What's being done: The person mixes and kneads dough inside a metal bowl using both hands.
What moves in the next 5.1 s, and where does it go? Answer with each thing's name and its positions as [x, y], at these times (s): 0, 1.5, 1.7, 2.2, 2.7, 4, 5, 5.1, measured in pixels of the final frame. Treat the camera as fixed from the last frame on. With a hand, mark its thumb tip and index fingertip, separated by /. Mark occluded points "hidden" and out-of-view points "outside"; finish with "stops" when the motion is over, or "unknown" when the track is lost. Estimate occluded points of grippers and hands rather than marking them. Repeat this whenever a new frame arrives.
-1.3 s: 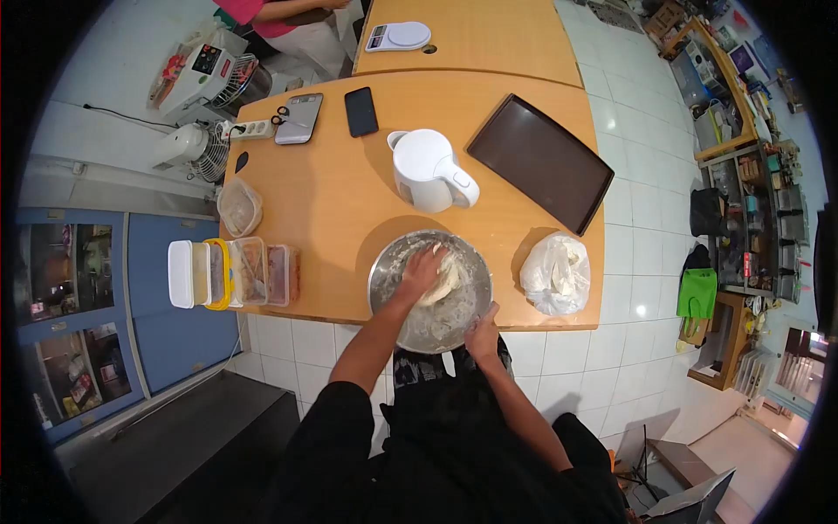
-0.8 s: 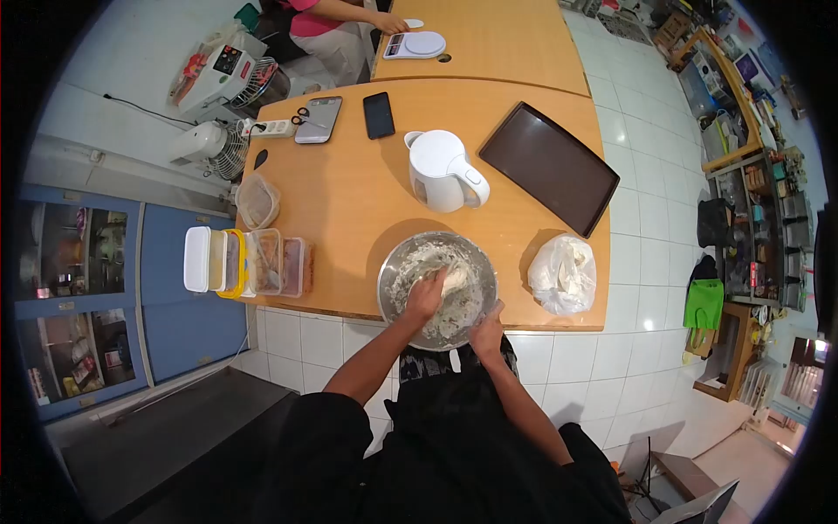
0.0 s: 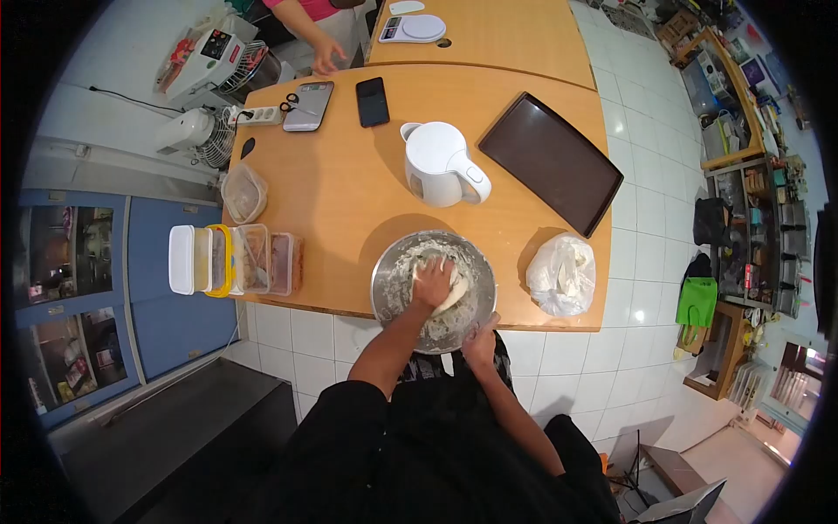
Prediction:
lump of dough: [445, 288] [440, 310] [441, 294] [442, 277] [450, 300] [444, 289] [454, 308] [452, 311]
left hand: [449, 276]/[447, 263] [457, 307]/[441, 289] [452, 287]/[443, 265] [442, 264]/[443, 240] [447, 318]/[454, 295] [451, 273]/[448, 253] [447, 313]/[451, 292] [452, 316]/[452, 296]

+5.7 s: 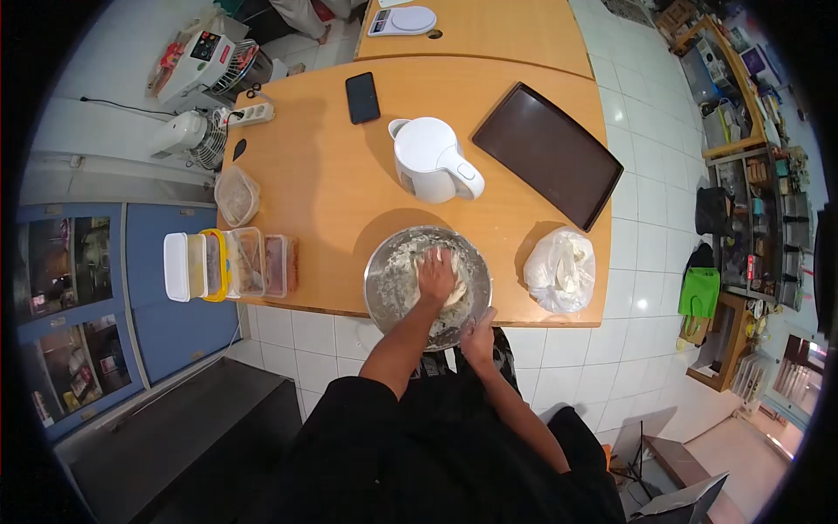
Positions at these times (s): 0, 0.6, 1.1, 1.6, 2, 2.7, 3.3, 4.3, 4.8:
lump of dough: [445, 283] [444, 281] [443, 303] [441, 299] [435, 279] [432, 284] [420, 306] [439, 277] [431, 298]
left hand: [451, 272]/[442, 251] [440, 283]/[447, 258] [438, 309]/[437, 285] [461, 300]/[444, 275] [447, 275]/[435, 246] [446, 298]/[448, 274] [437, 310]/[428, 292] [454, 255]/[454, 236] [435, 301]/[436, 281]

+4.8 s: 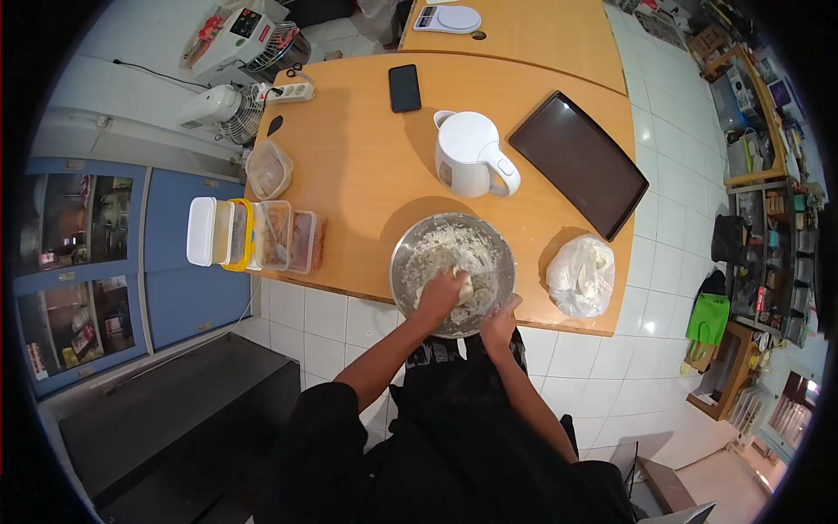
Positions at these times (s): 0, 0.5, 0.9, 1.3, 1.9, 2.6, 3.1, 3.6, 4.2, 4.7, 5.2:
metal mixing bowl: [453, 275] [447, 283] [446, 282] [448, 272] [446, 275] stops
lump of dough: [456, 288] [467, 294] [462, 273] [463, 266] [455, 281] [456, 300] [451, 276] [453, 283] [442, 297] [450, 286] [445, 273]
left hand: [459, 292]/[463, 272] [483, 293]/[473, 268] [467, 262]/[468, 242] [468, 274]/[472, 244] [450, 284]/[441, 258] [469, 305]/[462, 289] [459, 262]/[455, 242] [455, 298]/[466, 270] [445, 311]/[436, 282] [467, 288]/[459, 271] [455, 258]/[453, 236]

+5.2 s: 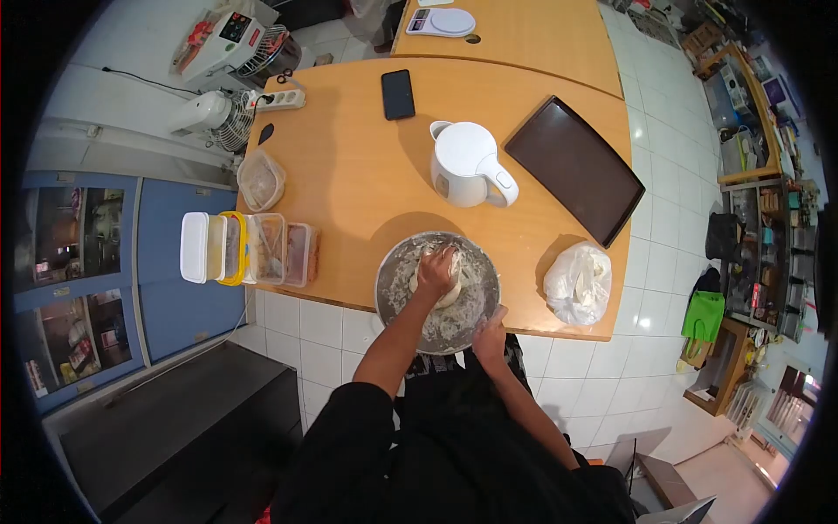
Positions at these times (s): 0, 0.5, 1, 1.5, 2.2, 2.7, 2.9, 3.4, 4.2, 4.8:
lump of dough: [443, 284] [441, 291] [441, 317] [445, 307] [446, 287] [447, 295] [441, 316] [446, 307] [442, 282] [445, 302]
left hand: [452, 269]/[450, 247] [444, 301]/[451, 274] [445, 328]/[441, 302] [462, 311]/[450, 300] [453, 266]/[437, 244] [432, 318]/[435, 285] [433, 331]/[433, 299] [458, 310]/[450, 286] [445, 279]/[441, 254] [449, 312]/[430, 280]

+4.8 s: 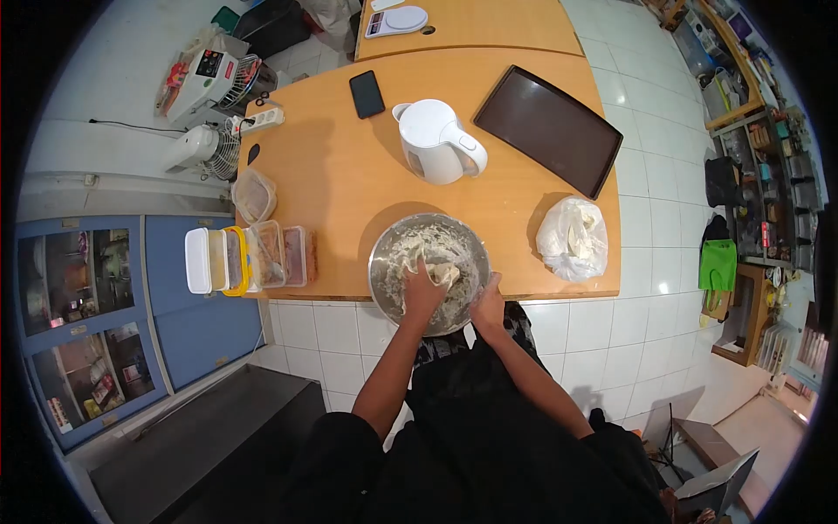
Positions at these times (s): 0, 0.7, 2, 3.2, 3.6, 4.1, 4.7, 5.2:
lump of dough: [440, 276] [435, 284] [436, 261] [438, 259] [434, 225] [437, 266] [453, 276] [450, 269]
left hand: [445, 286]/[421, 257] [432, 296]/[419, 273] [433, 250]/[429, 232] [432, 254]/[441, 236] [420, 243]/[431, 215] [444, 305]/[441, 275] [464, 277]/[456, 267] [460, 262]/[448, 243]

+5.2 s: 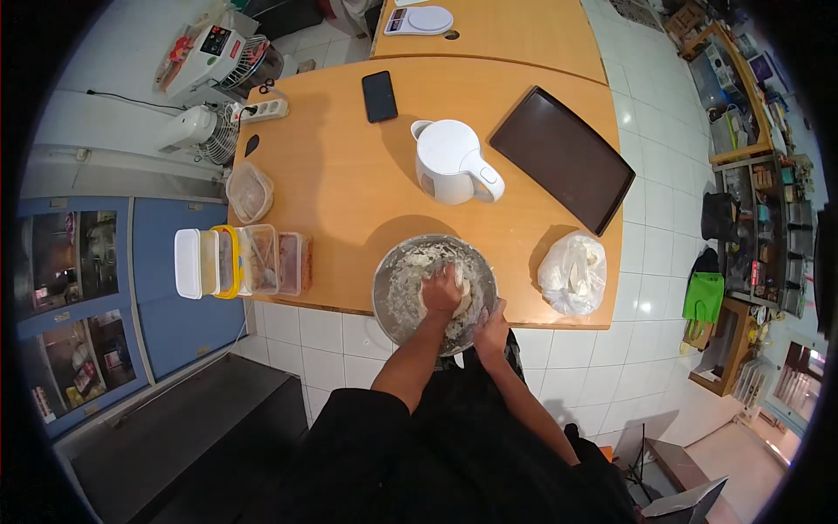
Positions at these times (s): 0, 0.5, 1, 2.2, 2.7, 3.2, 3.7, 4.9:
lump of dough: [449, 292] [445, 282] [443, 308] [447, 281] [447, 293] [450, 313] [446, 302] [453, 302]
left hand: [459, 285]/[449, 265] [454, 276]/[441, 248] [453, 316]/[454, 289] [445, 262]/[434, 248] [456, 290]/[455, 277] [450, 329]/[455, 293] [449, 316]/[444, 282] [391, 263]/[406, 251]
right hand: [485, 311]/[495, 302] [484, 314]/[496, 303] [486, 306]/[497, 296] [485, 304]/[497, 294] [487, 311]/[495, 301] [486, 312]/[495, 301] [489, 313]/[499, 302] [492, 303]/[511, 283]

